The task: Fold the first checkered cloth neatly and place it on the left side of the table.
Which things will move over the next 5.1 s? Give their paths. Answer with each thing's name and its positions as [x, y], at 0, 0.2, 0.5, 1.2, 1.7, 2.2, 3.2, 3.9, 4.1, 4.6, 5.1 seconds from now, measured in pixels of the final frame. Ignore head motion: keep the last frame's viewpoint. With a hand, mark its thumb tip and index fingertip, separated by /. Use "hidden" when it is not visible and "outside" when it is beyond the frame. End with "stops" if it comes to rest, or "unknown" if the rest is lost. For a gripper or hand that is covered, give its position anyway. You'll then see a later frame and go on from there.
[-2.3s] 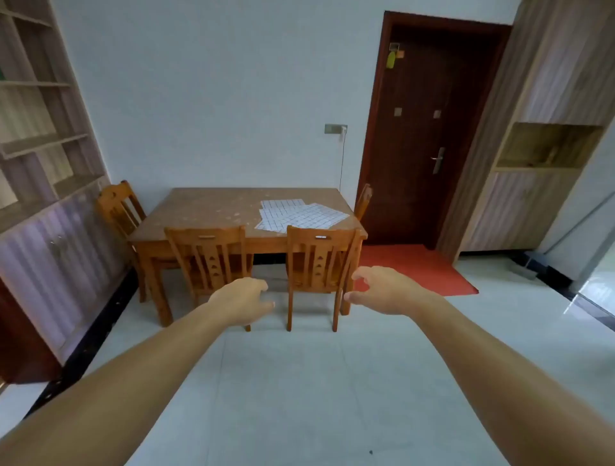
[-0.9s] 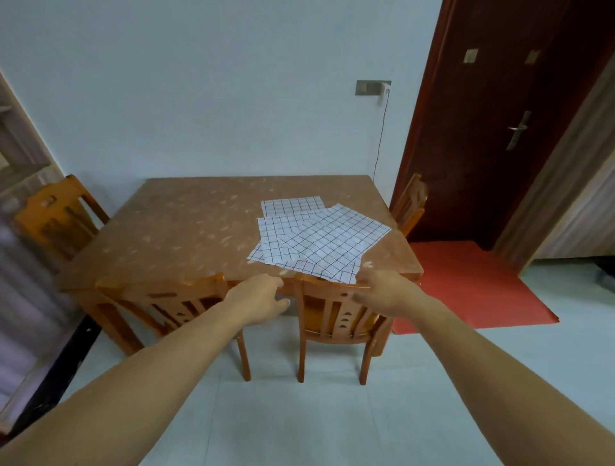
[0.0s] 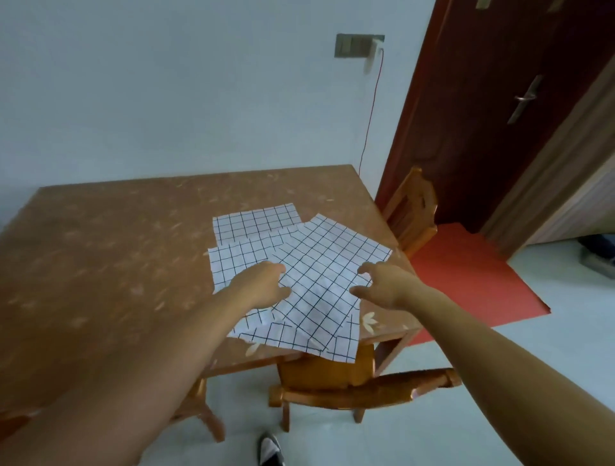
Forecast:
white checkered cloth: [322, 272] [322, 272] [322, 272] [331, 268] [325, 270] [301, 256] [252, 222] [241, 207] [254, 202] [265, 202] [258, 210]
left hand: [290, 287]/[284, 269] [287, 267]/[284, 250] [292, 265]/[289, 251] [302, 265]/[310, 247] [300, 254]/[300, 254] [275, 232]/[282, 233] [244, 159]/[251, 162] [188, 172]/[203, 174] [242, 170]/[250, 164] [255, 161]/[263, 163] [247, 178]/[253, 175]
right hand: [350, 287]/[360, 269] [340, 270]/[352, 253] [340, 268]/[355, 253] [334, 283]/[348, 265] [350, 275]/[349, 275] [334, 239]/[335, 244] [272, 191]/[274, 198] [269, 180]/[280, 169] [263, 174]/[275, 152] [269, 163]/[272, 156] [280, 171]/[289, 182]

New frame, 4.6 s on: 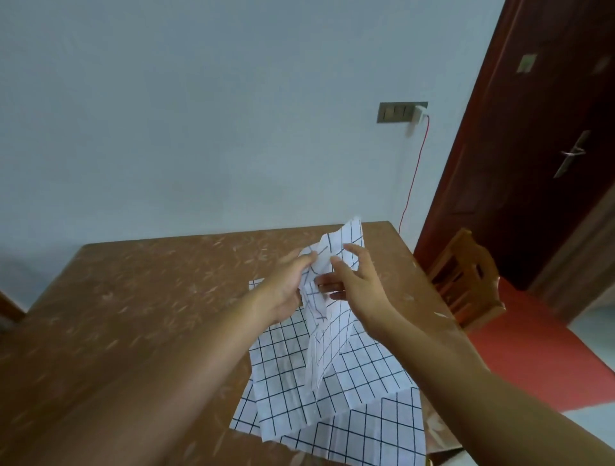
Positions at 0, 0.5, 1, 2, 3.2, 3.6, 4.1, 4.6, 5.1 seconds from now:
white checkered cloth: [330, 303] [320, 309] [314, 327] [307, 349] [309, 292] [338, 285] [426, 295] [427, 298] [399, 295]
left hand: [318, 254]/[324, 253] [306, 270]/[313, 267] [301, 281]/[298, 277] [317, 265]/[312, 259] [260, 238]/[262, 239] [277, 238]/[270, 228] [429, 239]/[416, 248] [436, 231]/[449, 248] [365, 207]/[356, 233]
right hand: [335, 258]/[338, 249] [344, 264]/[355, 276] [348, 280]/[333, 285] [330, 279]/[345, 284] [368, 264]/[370, 249] [387, 228]/[384, 236] [445, 236]/[441, 236] [457, 260]/[473, 281] [452, 260]/[472, 275]

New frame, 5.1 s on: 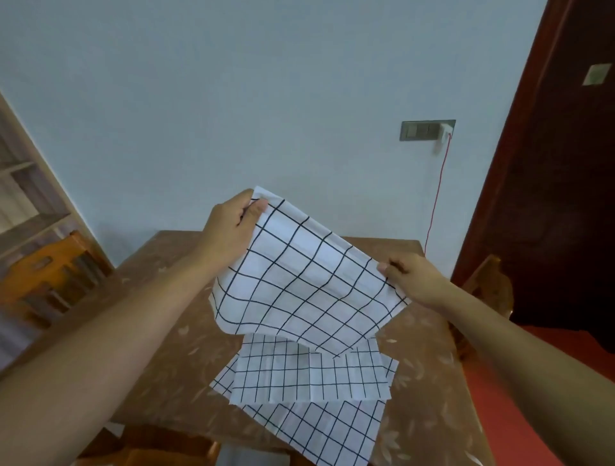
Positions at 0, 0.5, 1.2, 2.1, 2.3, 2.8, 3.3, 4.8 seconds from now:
white checkered cloth: [303, 279] [285, 279] [258, 281] [275, 288] [291, 289] [291, 280] [290, 281] [273, 272]
left hand: [262, 200]/[257, 220] [225, 195]/[220, 219] [260, 208]/[255, 218] [180, 247]/[235, 265] [243, 261]/[259, 273] [240, 253]/[249, 253] [238, 246]/[247, 230] [211, 216]/[216, 226]
right hand: [381, 263]/[397, 280] [379, 263]/[386, 274] [319, 269]/[321, 235] [299, 221]/[282, 232] [320, 213]/[300, 225] [334, 230]/[328, 238] [344, 225]/[347, 215] [330, 211]/[332, 230]

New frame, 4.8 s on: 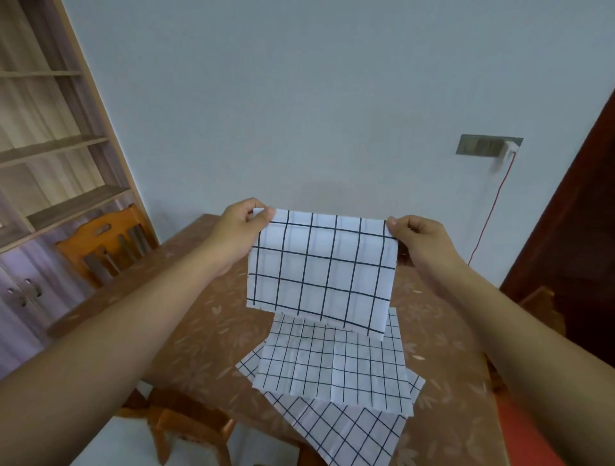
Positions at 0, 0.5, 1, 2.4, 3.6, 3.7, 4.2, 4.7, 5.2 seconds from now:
white checkered cloth: [322, 269] [317, 275] [328, 292] [335, 303] [283, 286] [278, 284] [284, 262] [275, 253] [280, 265]
left hand: [272, 207]/[274, 217] [273, 219]/[273, 217] [310, 256]/[309, 248] [296, 229]/[306, 247] [295, 254]/[289, 261] [290, 254]/[289, 260] [256, 243]/[249, 249] [268, 225]/[277, 226] [260, 238]/[268, 242]
right hand: [387, 217]/[386, 237] [369, 226]/[369, 237] [351, 284]/[347, 262] [379, 245]/[373, 265] [321, 244]/[325, 219] [309, 245]/[309, 234] [309, 225]/[311, 231] [347, 213]/[320, 232] [304, 259]/[301, 258]

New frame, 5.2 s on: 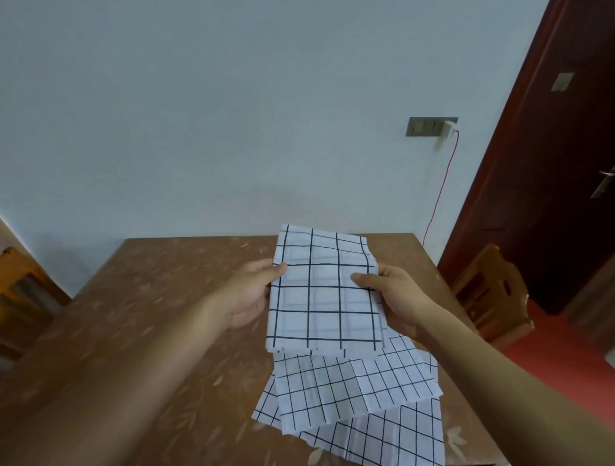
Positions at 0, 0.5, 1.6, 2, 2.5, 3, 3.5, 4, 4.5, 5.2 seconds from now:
white checkered cloth: [324, 293] [315, 287] [327, 321] [354, 305] [372, 326] [340, 373] [222, 446] outside outside outside
left hand: [290, 268]/[295, 268] [264, 275]/[280, 262] [321, 277]/[331, 244] [331, 277]/[336, 266] [358, 277]/[361, 273] [302, 317]/[319, 341] [124, 410]/[154, 408] outside outside outside
right hand: [354, 280]/[345, 279] [357, 281]/[337, 270] [334, 300]/[333, 303] [368, 285]/[363, 281] [383, 280]/[398, 294] [348, 305]/[341, 330] [232, 371]/[216, 398] outside outside outside

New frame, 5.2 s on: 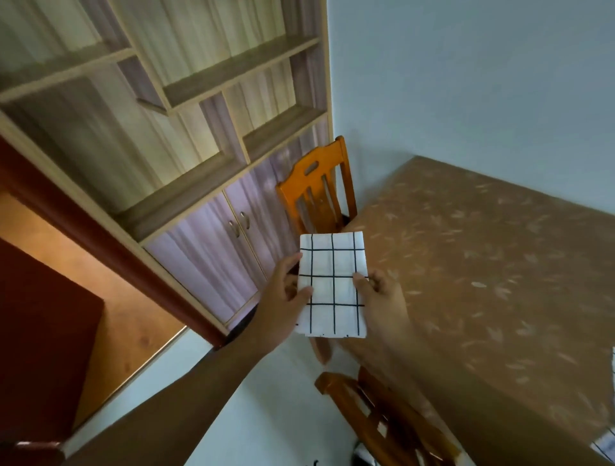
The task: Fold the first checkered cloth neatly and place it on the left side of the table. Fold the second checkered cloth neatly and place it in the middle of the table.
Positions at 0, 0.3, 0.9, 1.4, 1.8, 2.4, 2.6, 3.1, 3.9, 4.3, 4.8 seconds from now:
white checkered cloth: [332, 284] [364, 263] [363, 235] [371, 236] [379, 227] stops
left hand: [311, 287]/[306, 255] [344, 259]/[352, 258] [351, 234]/[358, 231] [352, 233]/[360, 231] [364, 226]/[369, 220] [376, 228]/[379, 216] [376, 229]/[378, 218] [375, 228]/[380, 216] [353, 200]/[360, 196] [362, 220]/[372, 210] [455, 354]/[466, 323]
right hand: [358, 274]/[352, 276] [386, 269]/[396, 252] [378, 246]/[374, 236] [385, 243]/[383, 240] [391, 235]/[392, 230] [378, 225]/[395, 221] [376, 230]/[396, 225] [384, 230]/[398, 222] [386, 228]/[403, 226] [399, 259]/[425, 255] outside

